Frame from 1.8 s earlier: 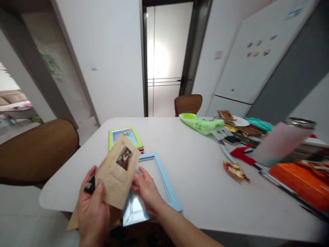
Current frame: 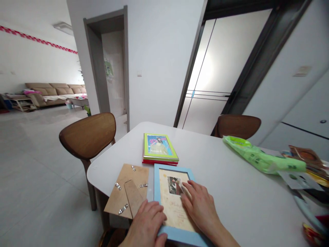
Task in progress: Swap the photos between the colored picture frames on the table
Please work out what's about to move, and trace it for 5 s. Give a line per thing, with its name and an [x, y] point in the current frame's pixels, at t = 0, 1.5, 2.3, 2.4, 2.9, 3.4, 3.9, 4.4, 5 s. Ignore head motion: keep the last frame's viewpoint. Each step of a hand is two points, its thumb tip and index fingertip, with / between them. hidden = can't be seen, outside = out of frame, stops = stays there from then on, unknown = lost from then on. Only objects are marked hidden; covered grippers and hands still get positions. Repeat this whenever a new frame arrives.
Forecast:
brown backing board with stand: [129, 190] [178, 197] [179, 197] [179, 199] [176, 197] [173, 192] [170, 200] [173, 201] [175, 201]
left hand: [159, 233]/[165, 219] outside/[173, 222] [177, 244]/[171, 222] [176, 244]/[171, 223] [172, 246]/[168, 224] outside/[167, 225] outside/[167, 225] outside/[167, 217] [178, 237]/[181, 221]
right hand: [184, 194]/[181, 184] [192, 195]/[186, 190] [191, 191]/[186, 193] [192, 192]/[187, 193] [183, 228]/[175, 225] [167, 200]/[160, 195] [166, 186]/[163, 187] [168, 170]/[169, 173] [190, 185]/[186, 185]

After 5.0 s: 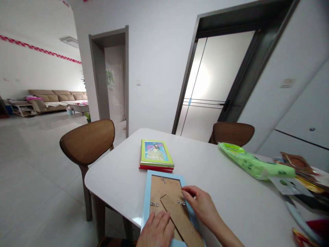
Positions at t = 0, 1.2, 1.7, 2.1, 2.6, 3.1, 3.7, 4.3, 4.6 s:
light blue picture frame: [169, 205] hidden hidden [191, 204] [224, 198] [220, 196] [217, 198] stops
brown backing board with stand: [169, 205] hidden hidden [190, 203] hidden hidden hidden hidden hidden
lime green picture frame: [156, 152] [156, 152] [156, 152] [156, 152] [156, 152] [156, 152] [156, 153] [158, 185] [160, 203]
blue portrait photo with beige back: [156, 152] [156, 152] [156, 152] [156, 152] [156, 152] [156, 152] [156, 151] [160, 185] hidden
right hand: [184, 191]/[181, 191] [195, 197]/[193, 198] unknown

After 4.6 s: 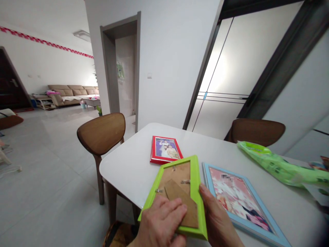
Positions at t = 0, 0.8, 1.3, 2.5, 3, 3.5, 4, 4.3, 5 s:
lime green picture frame: [175, 196] [168, 202] [168, 202] [169, 201] [170, 201] [173, 201] [178, 209] [178, 204] [184, 200]
brown backing board with stand: [176, 192] [168, 200] [168, 199] [168, 199] [168, 199] [170, 200] [159, 188] [127, 185] [126, 180]
blue portrait photo with beige back: hidden hidden hidden hidden hidden hidden [182, 183] [182, 183] [183, 197]
left hand: [180, 227]/[188, 209] [193, 242]/[193, 234] [153, 212]/[151, 186] [145, 206]/[149, 185] [149, 210]/[153, 187] [152, 209]/[154, 187] [148, 183]/[150, 184] [121, 180]/[120, 184] [188, 226]/[183, 194]
right hand: [196, 186]/[186, 175] [189, 202]/[186, 188] [182, 192]/[179, 189] [164, 207]/[160, 201] [166, 176]/[164, 177] [178, 213]/[172, 198] [172, 193]/[168, 183] [196, 197]/[195, 182] [199, 186]/[199, 173]

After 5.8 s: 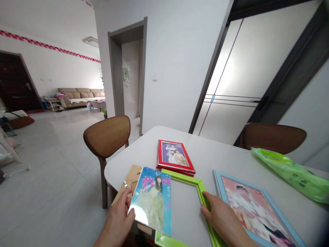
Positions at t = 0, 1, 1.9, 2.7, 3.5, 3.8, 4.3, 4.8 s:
lime green picture frame: [185, 211] [188, 213] [188, 213] [188, 213] [188, 213] [188, 213] [190, 210] [192, 211]
brown backing board with stand: [131, 187] [131, 187] [131, 187] [131, 187] [141, 193] [177, 206] [193, 210] [197, 209]
blue portrait photo with beige back: [153, 200] [165, 178] [190, 211] [189, 211] [189, 214] [189, 214] hidden hidden
left hand: [131, 207]/[135, 191] [162, 199]/[164, 181] [171, 236]/[175, 210] [176, 236]/[179, 221] [126, 210]/[133, 191] [162, 233]/[166, 206] [183, 241]/[182, 226] outside/[182, 236]
right hand: [204, 204]/[202, 193] [178, 183]/[174, 179] [201, 198]/[192, 186] [198, 196]/[197, 194] [145, 214]/[143, 193] [192, 235]/[182, 214] [204, 237]/[196, 219] [208, 205]/[203, 207]

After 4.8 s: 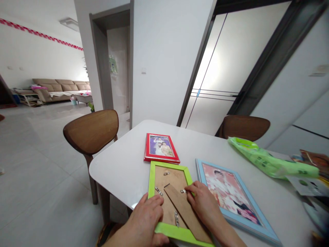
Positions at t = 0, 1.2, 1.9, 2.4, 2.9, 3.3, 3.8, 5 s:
lime green picture frame: [175, 198] [172, 197] [171, 199] [170, 198] [169, 199] [184, 191] [234, 184] [230, 191]
brown backing board with stand: [175, 196] [172, 195] [171, 192] [170, 199] [169, 198] [184, 189] hidden hidden
blue portrait photo with beige back: hidden hidden hidden hidden hidden hidden [233, 184] [230, 190]
red picture frame with purple photo: [161, 146] [161, 146] [161, 146] [161, 146] [161, 146] [161, 146] [161, 146] [165, 153]
left hand: outside/[165, 221] [165, 246]/[162, 221] [164, 246]/[160, 224] outside/[162, 222] [170, 245]/[168, 218] [185, 235]/[182, 217] [219, 198]/[206, 172] [161, 169]/[159, 165]
right hand: [189, 191]/[185, 193] [184, 225]/[168, 227] [158, 196]/[156, 200] [166, 172]/[166, 175] [170, 167]/[170, 173] [202, 193]/[194, 188] [250, 188]/[251, 179] [180, 155]/[178, 156]

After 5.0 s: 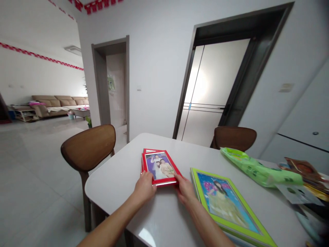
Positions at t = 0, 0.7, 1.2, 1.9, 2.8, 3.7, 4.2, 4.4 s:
red picture frame with purple photo: [161, 167] [164, 224] [160, 223] [159, 222] [159, 222] [161, 221] stops
left hand: [158, 183]/[156, 180] [151, 211]/[148, 190] [138, 212]/[138, 191] [139, 215]/[138, 191] [138, 215]/[138, 192] [141, 216]/[142, 193] [145, 210]/[143, 190] [147, 210]/[144, 192]
right hand: [175, 169]/[173, 169] outside/[140, 241] outside/[130, 241] [174, 207]/[169, 206] [161, 232]/[150, 228] [156, 190]/[154, 189] [169, 227]/[164, 213] [172, 223]/[165, 208]

